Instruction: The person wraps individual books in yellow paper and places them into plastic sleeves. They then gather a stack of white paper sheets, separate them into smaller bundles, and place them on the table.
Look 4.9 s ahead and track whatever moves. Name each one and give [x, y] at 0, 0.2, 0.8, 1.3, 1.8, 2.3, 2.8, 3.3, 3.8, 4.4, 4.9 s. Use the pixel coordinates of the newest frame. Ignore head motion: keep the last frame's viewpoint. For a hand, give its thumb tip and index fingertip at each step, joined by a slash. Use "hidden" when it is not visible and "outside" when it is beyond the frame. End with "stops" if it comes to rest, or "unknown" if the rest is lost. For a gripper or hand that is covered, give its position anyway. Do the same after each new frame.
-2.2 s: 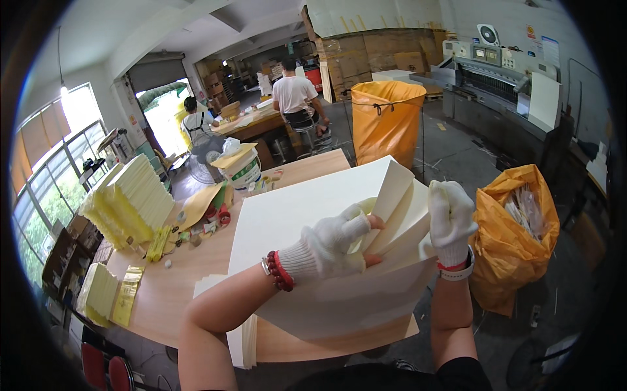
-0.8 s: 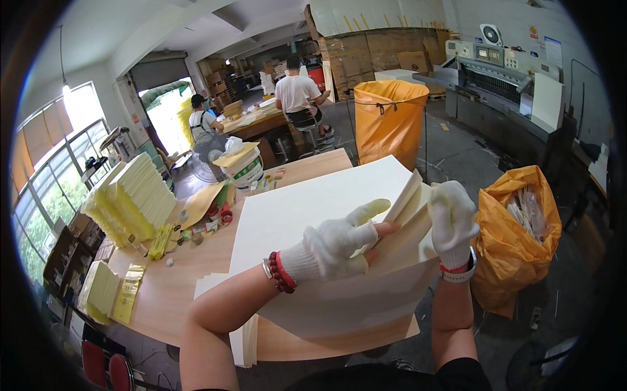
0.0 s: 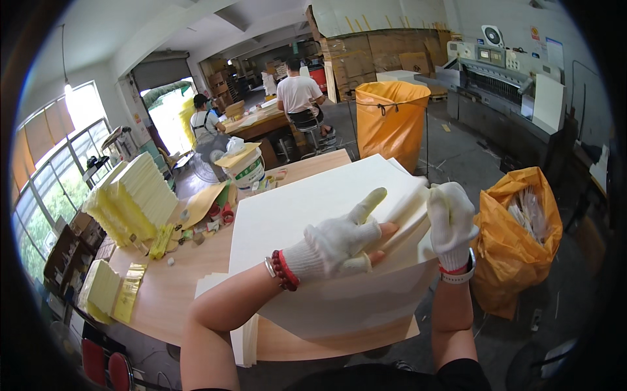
left hand: [375, 252]/[382, 232] [374, 248]/[390, 230] [379, 260]/[393, 230] [379, 261]/[390, 232] [377, 257]/[396, 230] [378, 259]/[394, 234] [373, 247]/[390, 232] [383, 259]/[380, 239] [372, 251]/[394, 218] [372, 257]/[396, 228] [379, 266]/[393, 234]

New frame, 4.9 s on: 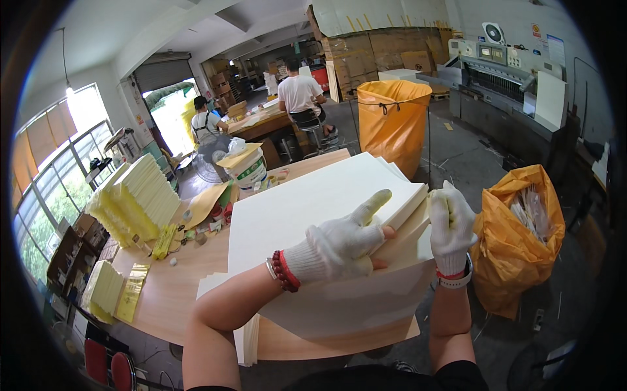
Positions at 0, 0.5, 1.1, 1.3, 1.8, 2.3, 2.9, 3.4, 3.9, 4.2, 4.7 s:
bundle of white paper sheets: [315, 209] [314, 209] [311, 211] [321, 212] [324, 203] [261, 253] [190, 301] [217, 319] [215, 285] stops
left hand: [378, 266]/[391, 234] [387, 255]/[395, 222] [373, 256]/[397, 231] [383, 263]/[399, 212] [250, 220]/[230, 193] [221, 278]/[227, 265] [201, 349]/[198, 339] [226, 348]/[225, 346] [221, 324]/[203, 306] [361, 266]/[362, 254] [369, 255]/[371, 251]
right hand: [435, 197]/[433, 199] [437, 198]/[435, 201] [446, 200]/[439, 197] [425, 181]/[414, 189] [426, 188]/[420, 178] [426, 179]/[417, 185] [429, 174]/[424, 183] [425, 175]/[421, 184] [464, 220]/[457, 206] [440, 249]/[440, 242] [413, 206]/[425, 212]

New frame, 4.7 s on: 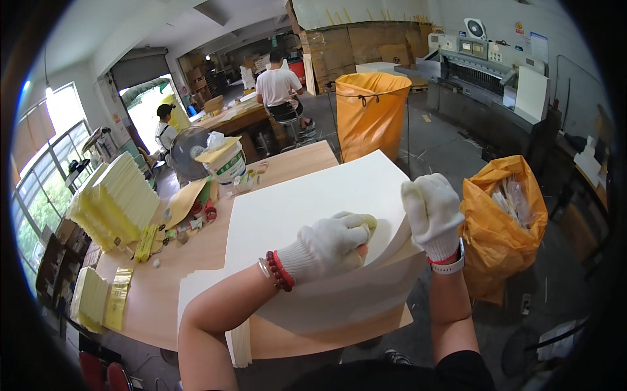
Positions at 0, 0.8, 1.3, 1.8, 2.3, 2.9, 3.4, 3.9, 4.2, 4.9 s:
left hand: [361, 244]/[363, 240] [358, 258]/[375, 220] [367, 249]/[380, 216] [369, 258]/[374, 227] [370, 254]/[384, 224] [364, 248]/[383, 225] [374, 257]/[369, 227] [365, 247]/[382, 225] [370, 254]/[380, 224] [372, 253]/[380, 227]
right hand: [406, 192]/[417, 199] [425, 184]/[424, 198] [423, 186]/[422, 196] [425, 186]/[421, 190] [423, 185]/[422, 192] [420, 190]/[422, 199] [418, 194]/[422, 189] [422, 188]/[421, 190] stops

